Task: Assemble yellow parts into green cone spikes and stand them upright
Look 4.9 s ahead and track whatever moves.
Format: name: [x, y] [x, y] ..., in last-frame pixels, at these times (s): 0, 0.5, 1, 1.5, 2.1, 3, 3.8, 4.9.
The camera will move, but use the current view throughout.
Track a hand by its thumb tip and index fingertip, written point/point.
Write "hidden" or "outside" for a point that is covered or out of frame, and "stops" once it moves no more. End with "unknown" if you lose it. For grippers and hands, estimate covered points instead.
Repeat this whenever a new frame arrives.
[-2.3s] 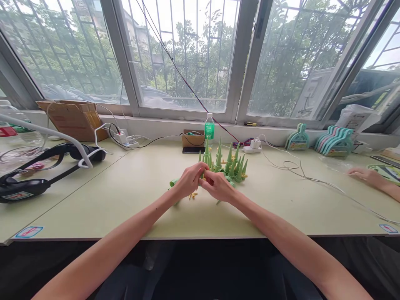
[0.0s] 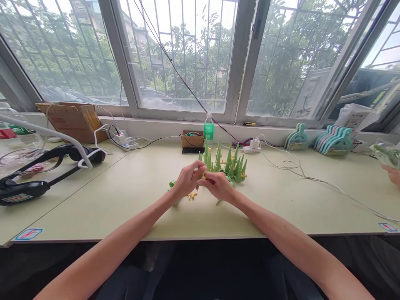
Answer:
green cone spike: hidden hidden hidden [200, 176] [199, 165] [199, 165] [191, 168] [192, 166]
small yellow valve part: [203, 177] [205, 176] [205, 176] [205, 176] [205, 169] [205, 170] [194, 169] [196, 169]
left hand: [205, 168]/[204, 173] [205, 169]/[203, 173] [206, 167]/[202, 174] [206, 167]/[202, 175] [201, 162]/[202, 165] [203, 168]/[203, 172] [189, 162]/[191, 165] [195, 162]/[196, 165]
right hand: [199, 181]/[208, 187] [199, 181]/[210, 186] [200, 180]/[213, 184] [200, 180]/[212, 185] [204, 172]/[207, 176] [207, 172]/[212, 179] [205, 173]/[211, 184] [203, 175]/[210, 186]

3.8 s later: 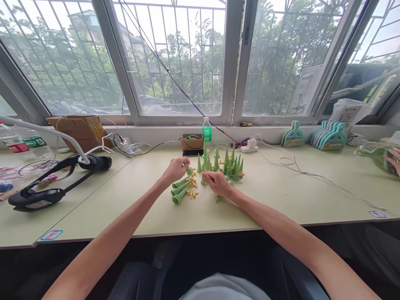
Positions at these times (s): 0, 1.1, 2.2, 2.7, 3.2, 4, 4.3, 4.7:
green cone spike: [179, 183] [179, 183] [179, 186] [181, 169] [191, 172] [192, 175] [192, 176] [190, 171]
left hand: [189, 164]/[190, 167] [194, 164]/[196, 167] [184, 183]/[185, 180] [190, 166]/[188, 166] [195, 165]/[193, 164] [199, 169]/[198, 169] [198, 169]/[196, 171] [196, 167]/[194, 170]
right hand: [203, 174]/[210, 184] [202, 176]/[209, 185] [201, 177]/[210, 186] [202, 178]/[212, 185] [202, 180]/[211, 188] [204, 176]/[213, 184] [203, 176]/[212, 184] [198, 189]/[200, 191]

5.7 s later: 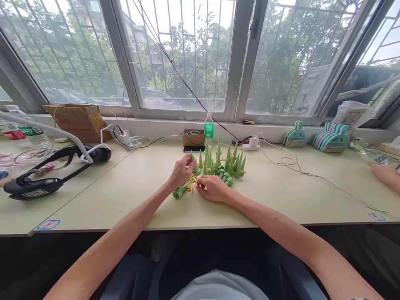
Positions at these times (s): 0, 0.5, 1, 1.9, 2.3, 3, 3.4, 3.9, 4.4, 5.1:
small yellow valve part: [198, 182] [197, 177] [204, 169] stops
right hand: [199, 187]/[200, 190] [200, 180]/[201, 186] [207, 169]/[206, 174] [207, 169]/[206, 174] unknown

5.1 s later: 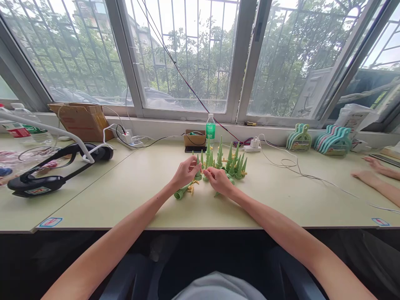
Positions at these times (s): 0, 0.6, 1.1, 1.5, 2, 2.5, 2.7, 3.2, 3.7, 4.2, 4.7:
green cone spike: [196, 164] [198, 167] [199, 169] [200, 167] [201, 169] [203, 173] [204, 176] [204, 179] [203, 179] [201, 180] [202, 172]
left hand: [202, 164]/[198, 167] [204, 167]/[200, 169] [194, 157]/[200, 166] [201, 161]/[199, 166] [203, 163]/[202, 167] [203, 166]/[203, 166] [203, 167]/[202, 166] [204, 170]/[203, 166] [204, 170]/[203, 167] [205, 170]/[203, 166] [197, 156]/[200, 162]

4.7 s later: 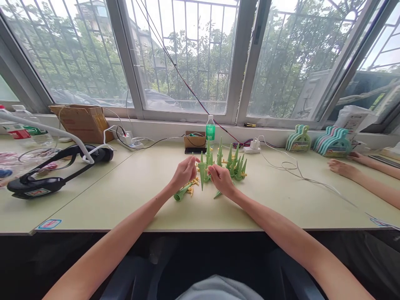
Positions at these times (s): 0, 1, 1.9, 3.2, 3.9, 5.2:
left hand: [197, 158]/[200, 163] [201, 161]/[202, 172] [200, 161]/[199, 169] [206, 171]/[203, 167] [205, 171]/[201, 165] [206, 173]/[201, 165]

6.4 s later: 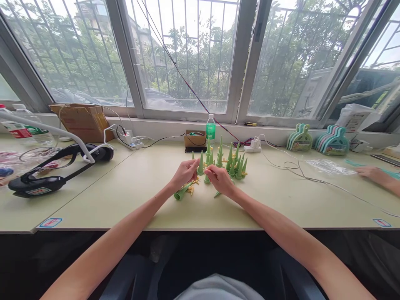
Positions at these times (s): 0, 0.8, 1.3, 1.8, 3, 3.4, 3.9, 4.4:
green cone spike: [201, 166] [201, 165] [200, 168] [201, 168] [202, 170] [202, 172] [203, 175] [207, 181]
left hand: [201, 160]/[195, 172] [202, 161]/[202, 169] [203, 161]/[204, 166] [203, 163]/[203, 167] [204, 166]/[203, 168] [205, 166]/[203, 168] [206, 168]/[203, 167] [208, 175]/[205, 169]

